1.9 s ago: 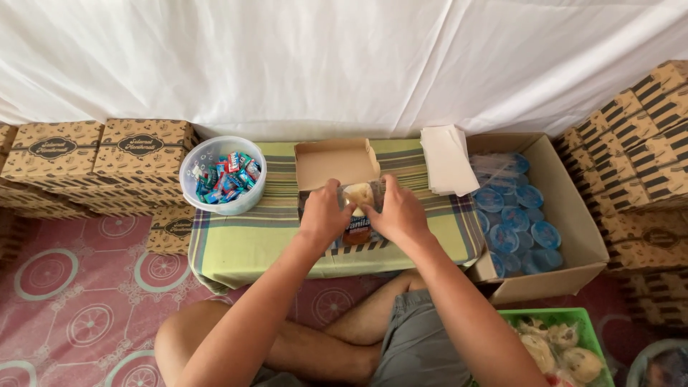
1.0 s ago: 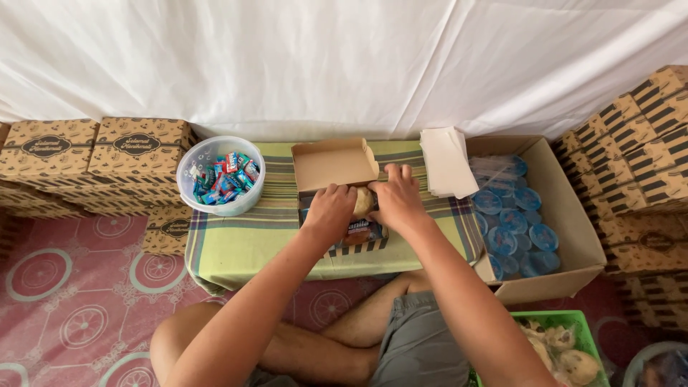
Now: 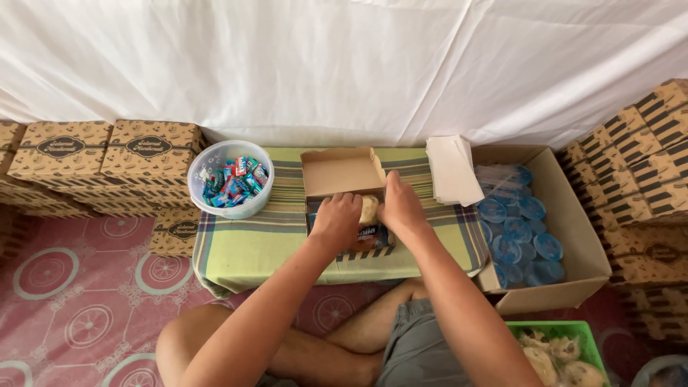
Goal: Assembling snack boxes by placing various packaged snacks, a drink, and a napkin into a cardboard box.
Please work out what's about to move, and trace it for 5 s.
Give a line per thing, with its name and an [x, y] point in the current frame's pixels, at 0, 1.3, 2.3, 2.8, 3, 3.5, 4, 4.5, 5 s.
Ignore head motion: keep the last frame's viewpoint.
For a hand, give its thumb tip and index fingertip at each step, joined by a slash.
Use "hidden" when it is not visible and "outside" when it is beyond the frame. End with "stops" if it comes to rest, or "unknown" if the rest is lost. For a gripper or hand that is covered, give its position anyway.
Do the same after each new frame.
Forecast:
blue wrapped candy: hidden hidden hidden [235, 168] [271, 181] [333, 234] [360, 276] [355, 275] [358, 284]
left hand: [360, 228]/[353, 202] [354, 212]/[349, 200] [225, 178]/[216, 173] [236, 169]/[235, 172] [269, 190]/[272, 182] [334, 244]/[329, 230] [356, 281]/[352, 252] [351, 279]/[351, 282] [354, 284]/[351, 276]
right hand: [384, 205]/[389, 188] [397, 202]/[413, 191] [408, 225]/[416, 224] [411, 225]/[417, 224] [410, 225]/[416, 224] [390, 230]/[400, 216] [360, 270]/[358, 264] [363, 281]/[363, 275] [364, 288]/[360, 284]

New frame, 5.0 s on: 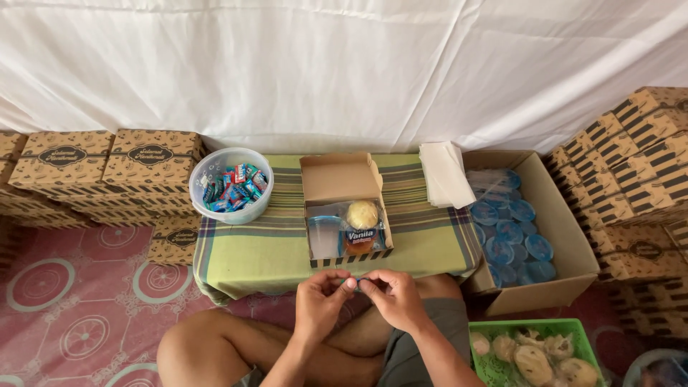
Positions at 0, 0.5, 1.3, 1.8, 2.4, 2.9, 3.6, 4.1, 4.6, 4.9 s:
patterned cardboard snack box: [346, 220] [346, 220] [346, 220] [346, 220] [346, 220] [340, 210] [346, 215] [350, 234] stops
blue wrapped candy: [356, 283] [358, 274] [362, 232] [359, 234] [358, 236] [358, 236] [358, 236] hidden hidden hidden
left hand: [352, 283]/[349, 276] [346, 280]/[347, 270] [353, 234]/[351, 230] [345, 238]/[344, 237] [295, 182]/[292, 178] [303, 188]/[306, 198] [302, 203]/[302, 191] [298, 244]/[311, 209] [341, 274]/[333, 230] [335, 262]/[327, 228]
right hand: [362, 286]/[358, 284] [367, 274]/[368, 271] [373, 231]/[373, 229] [370, 231]/[372, 230] [401, 182]/[398, 182] [369, 183]/[374, 180] [388, 199]/[385, 188] [402, 225]/[382, 208] [383, 248]/[382, 227] [382, 251]/[381, 227]

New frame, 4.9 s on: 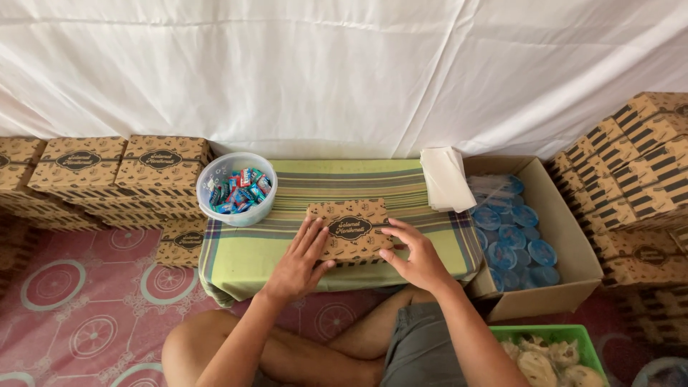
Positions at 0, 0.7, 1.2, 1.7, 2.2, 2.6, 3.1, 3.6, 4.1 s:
patterned cardboard snack box: [349, 231] [350, 228] [346, 229] [344, 232] [344, 230] [346, 230] [311, 267] [124, 262] [182, 237]
left hand: [335, 262]/[328, 228] [359, 261]/[368, 217] [352, 262]/[350, 217] [353, 265]/[312, 211] [354, 262]/[308, 213] [333, 236]/[309, 211] [303, 302]/[296, 287] [129, 290]/[127, 281] [175, 248]/[181, 245]
right hand: [381, 251]/[381, 228] [381, 252]/[386, 222] [375, 254]/[387, 210] [354, 230]/[367, 201] [356, 224]/[377, 201] [362, 228]/[378, 200] [347, 266]/[351, 232] [366, 311]/[363, 280] [467, 303]/[465, 278]

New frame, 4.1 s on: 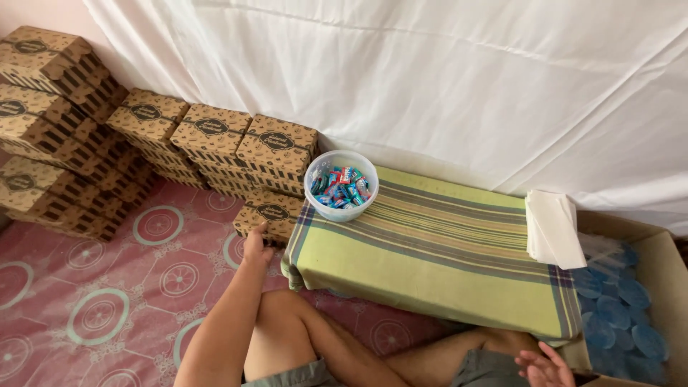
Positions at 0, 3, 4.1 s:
patterned cardboard snack box: hidden [674, 320] [454, 267]
left hand: [262, 224]/[267, 224] [291, 221]/[285, 219] [401, 307]/[398, 247]
right hand: [536, 367]/[538, 340] [663, 340]/[653, 358] [478, 311]/[514, 285]

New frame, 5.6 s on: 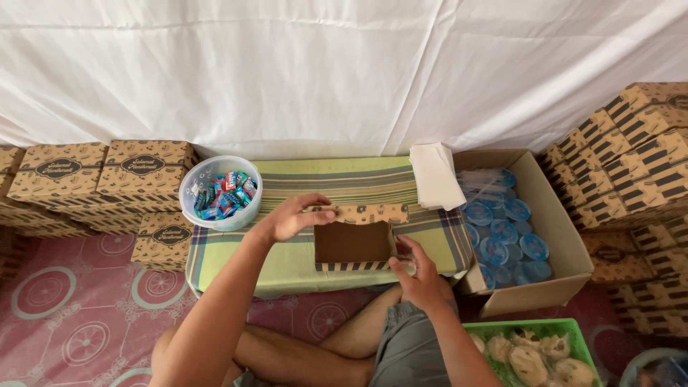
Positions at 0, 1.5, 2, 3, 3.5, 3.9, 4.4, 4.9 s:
patterned cardboard snack box: [356, 239] [352, 236] [352, 237] [353, 240] [355, 236] [353, 234] [338, 227] [338, 227]
left hand: [333, 215]/[329, 206] [307, 193]/[312, 206] [335, 215]/[333, 203] [346, 221]/[350, 221] [330, 214]/[325, 200] [315, 199]/[314, 205] [302, 237]/[296, 225] [298, 255]/[291, 240]
right hand: [389, 258]/[399, 234] [382, 202]/[385, 195] [379, 212]/[376, 201] [381, 217]/[376, 219] [393, 205]/[394, 195] [385, 197]/[388, 195] [436, 209]/[449, 187] [471, 191]/[472, 186]

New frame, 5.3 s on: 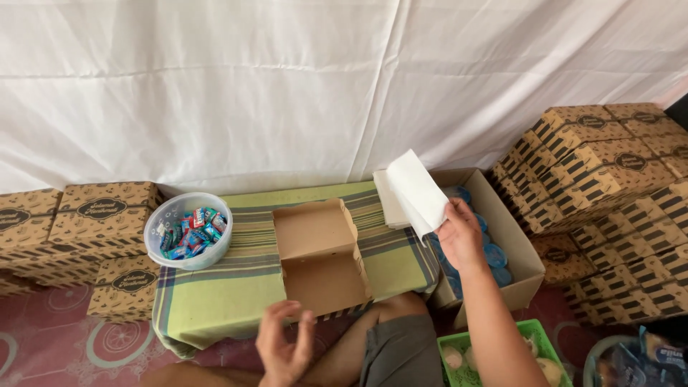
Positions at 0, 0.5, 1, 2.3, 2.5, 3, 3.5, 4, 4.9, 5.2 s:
white paper napkin: [417, 193] [354, 258] [317, 290] [333, 311] [335, 310] [342, 296] [350, 291] [349, 291] [336, 295] [341, 298]
left hand: [309, 316]/[298, 309] [346, 302]/[347, 271] [328, 308]/[333, 290] [304, 321]/[334, 322] [328, 328]/[334, 310] [301, 326]/[330, 322] [298, 337]/[326, 326] [296, 342]/[321, 350] [310, 330]/[311, 323] [303, 342]/[306, 326]
right hand: [449, 208]/[444, 205] [420, 253]/[409, 249] [347, 346]/[346, 326] [359, 304]/[363, 297] [361, 304]/[366, 298] [392, 281]/[400, 274] [412, 268]/[422, 258] [414, 264]/[421, 252] [397, 272]/[396, 256] [407, 274]/[400, 260]

